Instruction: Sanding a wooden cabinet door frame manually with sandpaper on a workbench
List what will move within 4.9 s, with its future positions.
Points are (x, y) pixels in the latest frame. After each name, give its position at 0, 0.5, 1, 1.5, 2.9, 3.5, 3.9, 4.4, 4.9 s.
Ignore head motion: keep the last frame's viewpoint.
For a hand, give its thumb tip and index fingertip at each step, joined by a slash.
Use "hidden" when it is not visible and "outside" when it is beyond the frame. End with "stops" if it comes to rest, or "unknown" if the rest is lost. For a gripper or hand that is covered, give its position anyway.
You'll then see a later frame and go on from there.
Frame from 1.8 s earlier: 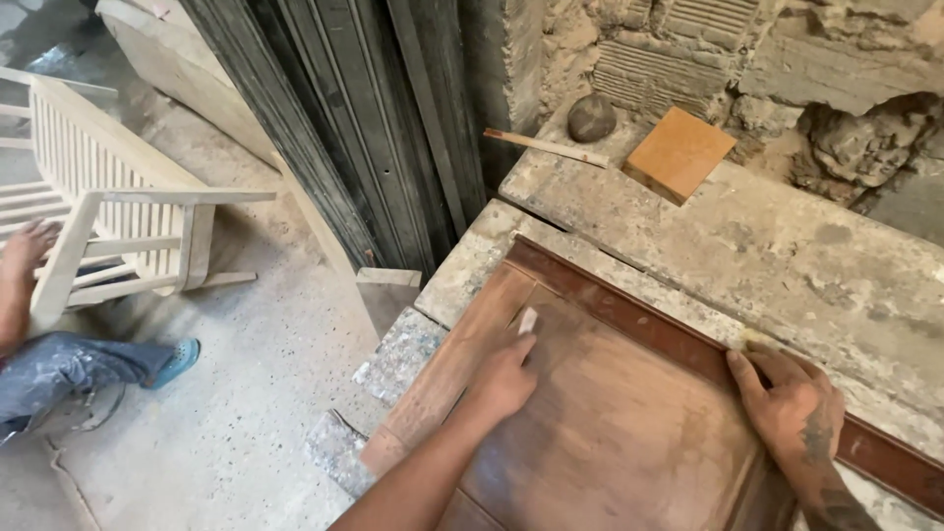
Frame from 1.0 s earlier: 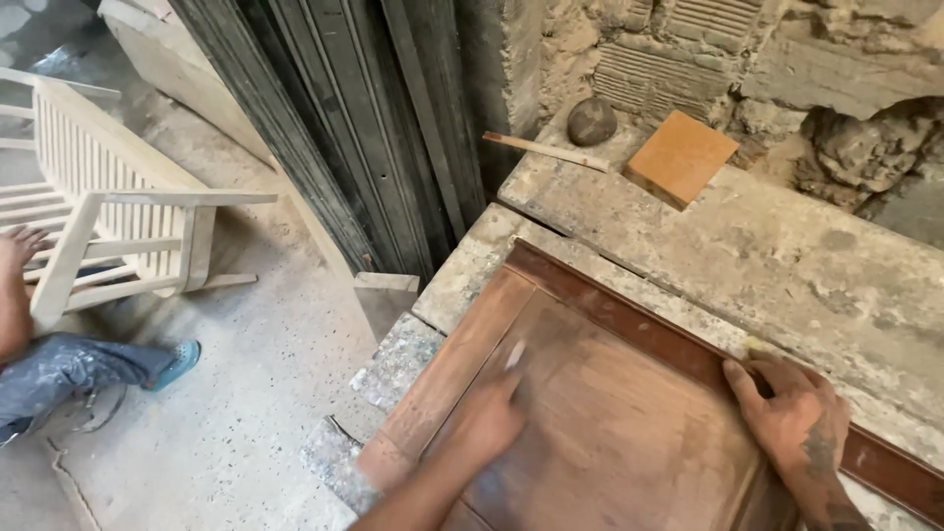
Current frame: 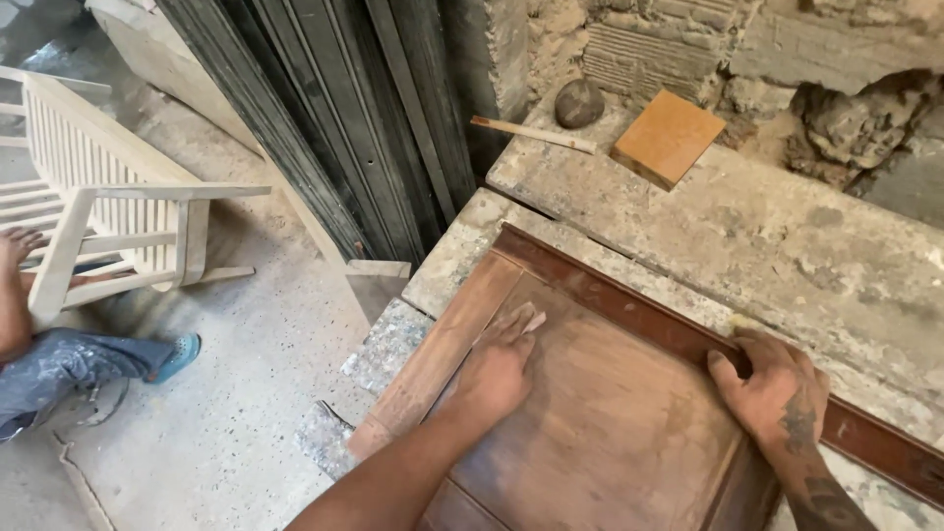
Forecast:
folded piece of sandpaper: (533, 322) (536, 326) (531, 346) (509, 384) (478, 430) (487, 389) (479, 393) (498, 364) (519, 345)
left hand: (515, 384)/(535, 337) (522, 376)/(543, 344) (511, 399)/(543, 362) (519, 419)/(544, 380) (496, 448)/(524, 410) (496, 414)/(515, 382) (500, 419)/(505, 386) (501, 402)/(517, 364) (521, 383)/(530, 353)

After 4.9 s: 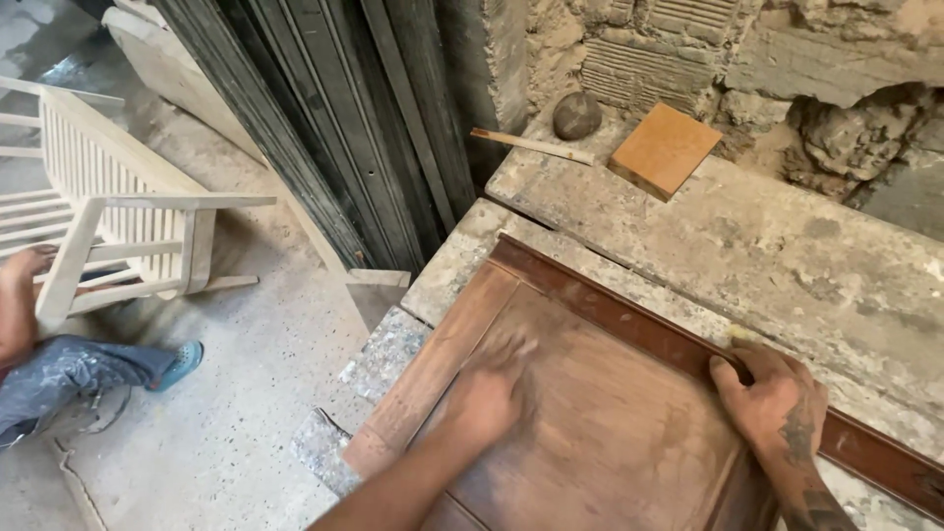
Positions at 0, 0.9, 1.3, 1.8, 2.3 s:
folded piece of sandpaper: (519, 348) (523, 368) (501, 390) (527, 371) (553, 355)
left hand: (520, 386)/(530, 356) (509, 408)/(544, 374) (497, 414)/(526, 385) (530, 403)/(547, 375) (546, 394)/(567, 366)

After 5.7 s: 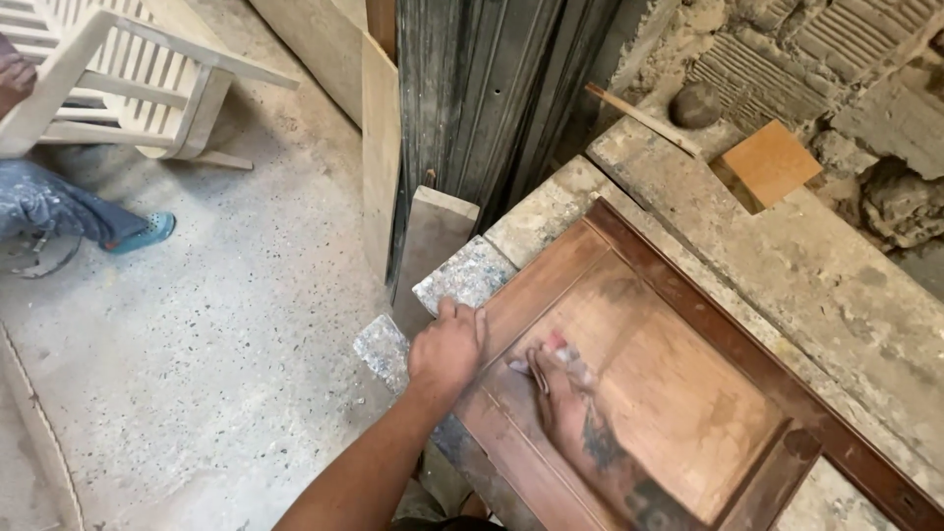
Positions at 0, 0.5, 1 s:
folded piece of sandpaper: (555, 355) (558, 401) (561, 415)
right hand: (549, 387)/(544, 362) (547, 408)/(543, 383) (545, 403)/(552, 385)

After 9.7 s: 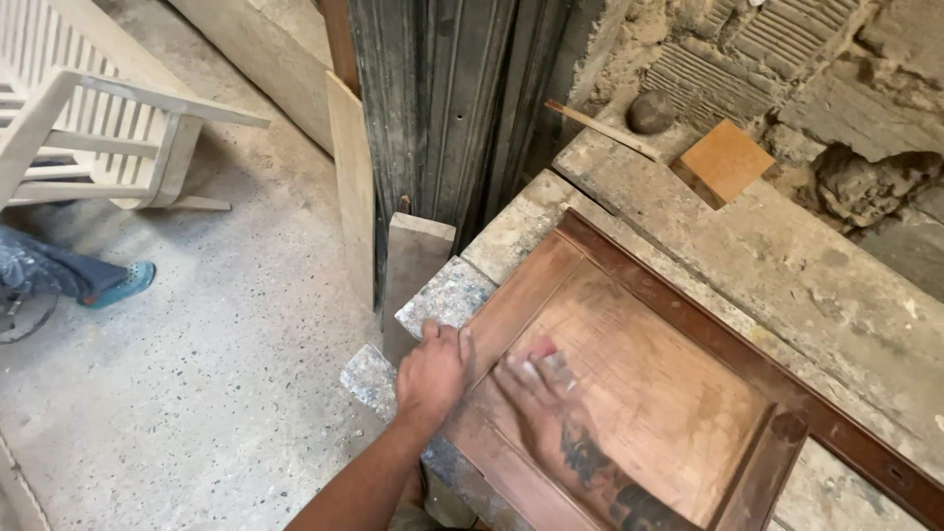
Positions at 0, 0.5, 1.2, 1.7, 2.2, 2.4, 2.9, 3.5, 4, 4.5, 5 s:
folded piece of sandpaper: (543, 364) (537, 382) (550, 414) (571, 443) (582, 467) (572, 452) (599, 474) (546, 432) (539, 422) (506, 398) (507, 398)
left hand: (468, 333)/(454, 347) (469, 334)/(453, 345) (469, 334)/(452, 345) (472, 335)/(455, 345) (470, 343)/(457, 348) (468, 344)/(452, 349) (467, 345)/(447, 351) (462, 345)/(444, 354) stops
right hand: (523, 400)/(506, 373) (513, 417)/(498, 386) (523, 441)/(510, 410) (549, 479)/(529, 440) (551, 491)/(536, 454) (543, 478)/(525, 445) (566, 484)/(553, 455) (521, 449)/(516, 415) (512, 451)/(502, 415) (505, 417)/(494, 401) (502, 404)/(489, 398)

